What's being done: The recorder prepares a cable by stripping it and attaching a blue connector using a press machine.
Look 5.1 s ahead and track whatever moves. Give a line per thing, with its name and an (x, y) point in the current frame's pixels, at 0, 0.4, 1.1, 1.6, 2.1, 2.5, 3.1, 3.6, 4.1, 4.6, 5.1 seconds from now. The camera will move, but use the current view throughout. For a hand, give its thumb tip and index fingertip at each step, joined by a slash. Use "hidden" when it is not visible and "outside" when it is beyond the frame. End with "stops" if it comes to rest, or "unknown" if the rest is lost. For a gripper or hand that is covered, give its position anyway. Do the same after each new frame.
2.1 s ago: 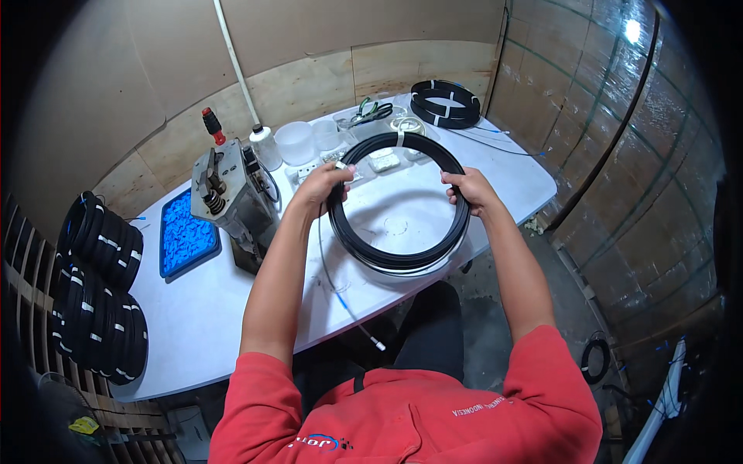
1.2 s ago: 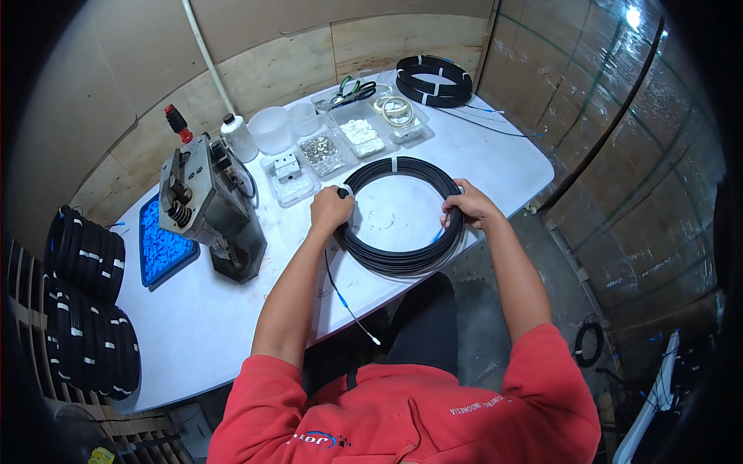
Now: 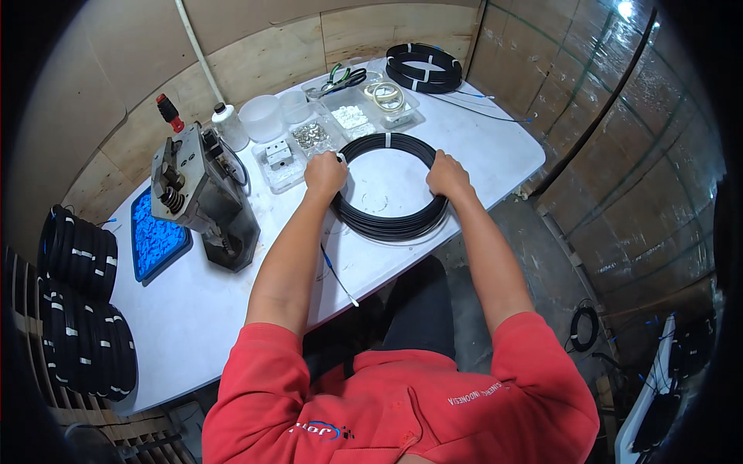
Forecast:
coiled black cable with blue connector: (389, 186) (384, 190) (385, 189) (388, 190) (394, 195) (420, 190) (419, 200) (404, 203) (400, 201) stops
left hand: (343, 164)/(333, 163) (342, 161)/(333, 161) (342, 162)/(334, 159) (344, 164)/(336, 160) (353, 163)/(342, 160) (333, 194)/(333, 195) (284, 223)/(282, 217) (237, 258)/(233, 254) (233, 259)/(233, 255) (227, 257)/(228, 252) (227, 255)/(227, 250)
right hand: (437, 174)/(442, 161) (431, 183)/(444, 158) (408, 154)/(411, 141) (367, 153)/(351, 142) (437, 166)/(437, 152) (463, 166)/(466, 157) (311, 206)/(313, 200) (292, 226)/(290, 219) (260, 243)/(260, 237) (267, 235)/(259, 230) (266, 238)/(256, 231)

